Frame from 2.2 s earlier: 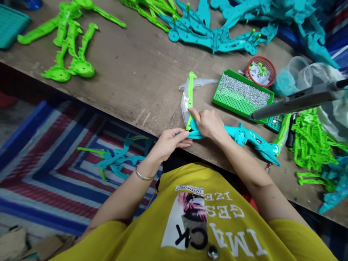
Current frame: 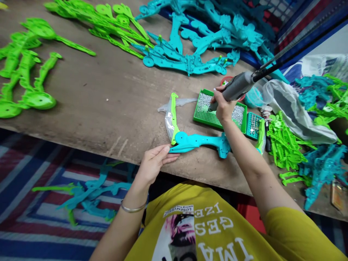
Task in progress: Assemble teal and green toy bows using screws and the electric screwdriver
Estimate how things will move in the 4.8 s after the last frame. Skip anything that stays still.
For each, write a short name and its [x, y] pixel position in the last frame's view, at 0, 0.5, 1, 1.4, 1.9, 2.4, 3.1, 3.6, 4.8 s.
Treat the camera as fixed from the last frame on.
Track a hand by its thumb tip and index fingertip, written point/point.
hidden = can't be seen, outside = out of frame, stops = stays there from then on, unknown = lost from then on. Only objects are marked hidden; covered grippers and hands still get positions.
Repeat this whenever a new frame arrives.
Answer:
teal and green toy bow: [222, 145] [226, 146] [220, 153] [224, 147] [224, 143] [224, 145] [224, 143] [224, 143] [212, 152]
grey electric screwdriver: [235, 88] [204, 134] [174, 153] [177, 154] [251, 91] [237, 92] [229, 121] [192, 130] [342, 137]
left hand: [173, 148]/[174, 146] [172, 146]/[175, 146] [170, 148]/[175, 149] [174, 149]/[175, 150] [177, 149]/[176, 148] [176, 149]/[175, 149] [174, 150]/[176, 151] [174, 151]/[175, 150] [216, 104]/[216, 103]
right hand: [215, 88]/[217, 90] [189, 131]/[192, 122] [159, 148]/[166, 145] [158, 158]/[164, 147] [223, 89]/[222, 91] [216, 90]/[219, 90] [198, 119]/[198, 113] [166, 139]/[176, 136] [287, 133]/[288, 129]

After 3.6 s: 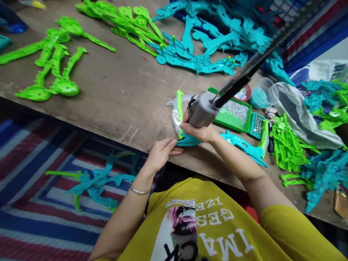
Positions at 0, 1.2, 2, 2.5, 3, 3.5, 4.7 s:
teal and green toy bow: [227, 138] [215, 146] [215, 146] [215, 146] [215, 146] [215, 146] [213, 151]
grey electric screwdriver: [202, 113] [318, 138] [318, 133] [315, 132] [314, 133] [311, 134] [315, 145]
left hand: [180, 141]/[180, 142] [222, 101]/[221, 101] [240, 117]/[241, 116] [235, 117]/[237, 117] [240, 115]/[242, 114] [228, 126]/[230, 124] [234, 147]/[236, 150]
right hand: [175, 126]/[184, 125] [289, 131]/[290, 127] [286, 126]/[291, 123] [282, 126]/[286, 122] [282, 126]/[286, 124] [282, 131]/[276, 131] [282, 139]/[279, 135]

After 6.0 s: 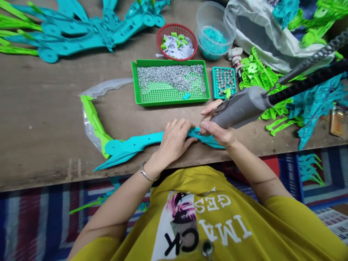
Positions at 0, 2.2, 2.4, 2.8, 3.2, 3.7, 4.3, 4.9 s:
teal and green toy bow: [170, 138] [172, 137] [164, 138] stops
grey electric screwdriver: [238, 111] [256, 125] [284, 119] [290, 105] [293, 104] [284, 101] [281, 104] [252, 55]
left hand: [195, 137]/[193, 129] [210, 146]/[210, 130] [204, 149]/[206, 133] [204, 131]/[201, 124] [187, 95]/[187, 94] [190, 140]/[195, 140] [190, 142]/[196, 141] [190, 148]/[197, 139]
right hand: [201, 123]/[204, 113] [218, 140]/[221, 128] [235, 133]/[237, 119] [242, 111]/[248, 101] [241, 110]/[247, 100] [234, 110]/[239, 100] [230, 111]/[235, 101] [210, 66]/[216, 60]

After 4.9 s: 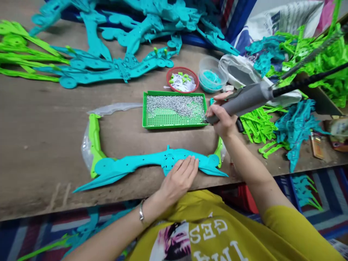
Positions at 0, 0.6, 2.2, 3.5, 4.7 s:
grey electric screwdriver: [243, 101] [211, 97] [204, 146] [248, 110] [236, 92]
left hand: [191, 171]/[198, 162] [195, 174]/[199, 161] [198, 174]/[201, 163] [192, 102]/[195, 97] [201, 178]/[210, 167]
right hand: [213, 105]/[216, 100] [188, 103]/[192, 106] [175, 165]/[179, 155] [213, 115]/[218, 108] [207, 97]/[209, 96]

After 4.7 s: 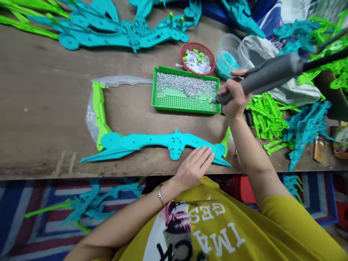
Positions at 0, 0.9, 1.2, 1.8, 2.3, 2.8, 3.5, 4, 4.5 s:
teal and green toy bow: [176, 144] [176, 144] [175, 144] [176, 151] [195, 144] [196, 135] stops
grey electric screwdriver: [264, 78] hidden hidden [303, 110] [286, 102] [240, 76] [234, 74] [234, 74] [252, 73]
left hand: [205, 164]/[216, 156] [205, 163]/[214, 156] [206, 163]/[214, 154] [179, 162]/[174, 132] [196, 156]/[191, 128] [195, 149]/[181, 125] [196, 149]/[181, 125] [198, 149]/[183, 125] [198, 150]/[183, 126]

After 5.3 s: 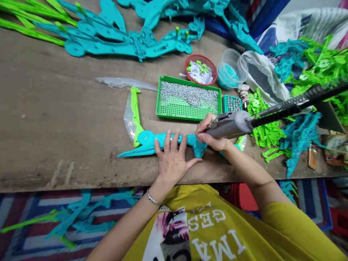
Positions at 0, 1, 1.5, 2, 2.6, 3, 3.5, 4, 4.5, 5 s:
teal and green toy bow: [198, 145] [200, 143] [200, 144] [199, 144] [200, 144] [201, 143] [200, 144] [198, 146] [199, 148] [195, 151]
grey electric screwdriver: [228, 125] [238, 85] [259, 144] [252, 113] [247, 91] [241, 88] [242, 113] [202, 124] [219, 120] [230, 135]
left hand: [200, 157]/[187, 134] [200, 158]/[187, 134] [202, 158]/[188, 134] [199, 155]/[187, 134] [201, 157]/[187, 134] [198, 158]/[200, 147] [199, 157]/[200, 146] [199, 158]/[200, 148] [200, 160]/[199, 151] [180, 144]/[178, 146]
right hand: [197, 135]/[202, 129] [216, 87]/[217, 87] [222, 147]/[225, 137] unknown

